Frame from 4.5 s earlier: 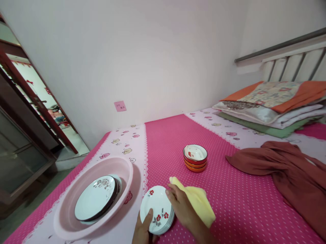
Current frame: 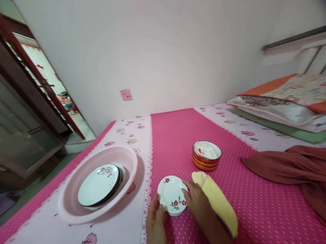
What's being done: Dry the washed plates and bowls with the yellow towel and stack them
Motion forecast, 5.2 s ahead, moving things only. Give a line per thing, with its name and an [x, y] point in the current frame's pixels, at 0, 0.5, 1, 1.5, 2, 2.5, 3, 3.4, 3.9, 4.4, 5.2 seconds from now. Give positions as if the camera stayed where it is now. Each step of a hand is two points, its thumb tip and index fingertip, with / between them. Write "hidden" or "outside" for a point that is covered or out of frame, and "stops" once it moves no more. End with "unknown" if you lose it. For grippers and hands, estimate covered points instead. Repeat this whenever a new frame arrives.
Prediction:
yellow towel: [218, 200] [218, 200] [218, 200] [205, 197] [206, 200] [198, 202] [179, 218] [165, 219] [202, 219] [188, 207] [190, 224]
small white plate with red flowers: [173, 194] [169, 194] [171, 196] [165, 196] [157, 195] [162, 199] [163, 200] [164, 201] [165, 202] [168, 222] [170, 229]
left hand: [160, 203]/[156, 194] [153, 200]/[150, 194] [160, 201]/[157, 191] [163, 202]/[155, 189] [155, 201]/[146, 188] [154, 200]/[154, 191] unknown
right hand: [183, 189]/[179, 181] [182, 187]/[180, 177] [182, 185]/[181, 178] [196, 181]/[194, 172] [209, 188]/[205, 189] [203, 180]/[202, 181] [177, 186]/[173, 182] [161, 210]/[158, 221] [202, 179]/[201, 187] [168, 198]/[161, 185] [171, 203]/[169, 193]

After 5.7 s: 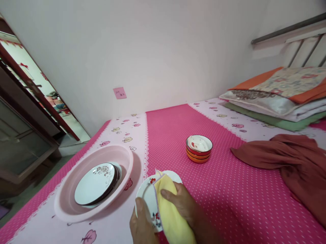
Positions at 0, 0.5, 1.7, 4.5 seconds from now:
yellow towel: [172, 210] [174, 212] [175, 213] [197, 205]
small white plate with red flowers: [152, 203] [153, 211] [155, 204] [170, 195]
left hand: [142, 193]/[150, 193] [144, 195]/[146, 192] [145, 192]/[147, 197] [161, 201]/[159, 208]
right hand: [160, 190]/[157, 184] [163, 195]/[156, 189] [164, 190]/[158, 189] [185, 184]/[179, 181]

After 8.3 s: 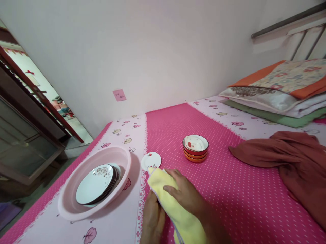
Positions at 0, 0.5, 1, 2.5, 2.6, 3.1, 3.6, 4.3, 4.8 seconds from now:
yellow towel: [174, 203] [166, 196] [172, 200] [174, 200] [174, 198] [172, 197] [168, 200] stops
small white plate with red flowers: hidden hidden hidden [155, 188] [154, 188] [158, 182] [148, 189] [148, 191] [149, 196]
left hand: [164, 187]/[164, 180] [157, 183]/[157, 179] [161, 184]/[160, 179] [173, 186]/[172, 178] [176, 189]/[174, 178] [163, 185]/[154, 172] [149, 180]/[151, 175] [154, 182]/[153, 175] [154, 180]/[153, 176]
right hand: [166, 184]/[164, 169] [168, 198]/[162, 191] [169, 192]/[166, 190] [170, 172]/[170, 175] [175, 169]/[176, 176] [169, 170]/[167, 167] [164, 175]/[163, 171] [165, 178]/[161, 174] [164, 178]/[160, 175]

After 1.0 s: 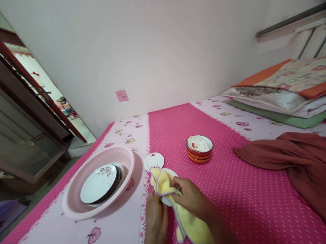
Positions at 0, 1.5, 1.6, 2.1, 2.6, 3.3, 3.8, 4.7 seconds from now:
yellow towel: [176, 202] [178, 202] [178, 200] [176, 198] [172, 202] [173, 204] [171, 204] [165, 201]
small white plate with red flowers: hidden [158, 190] [158, 189] [161, 183] [151, 190] [151, 192] [153, 198] [145, 183]
left hand: [165, 185]/[163, 180] [177, 187]/[175, 179] [181, 191]/[178, 179] [167, 186]/[157, 173] [153, 181]/[154, 176] [158, 183]/[156, 176] [157, 181]/[156, 177] [146, 179]/[146, 179]
right hand: [173, 193]/[169, 191] [174, 173]/[173, 176] [178, 170]/[179, 177] [172, 171]/[170, 168] [168, 177]/[166, 172] [169, 179]/[165, 175] [168, 179]/[163, 176] [164, 179]/[159, 176]

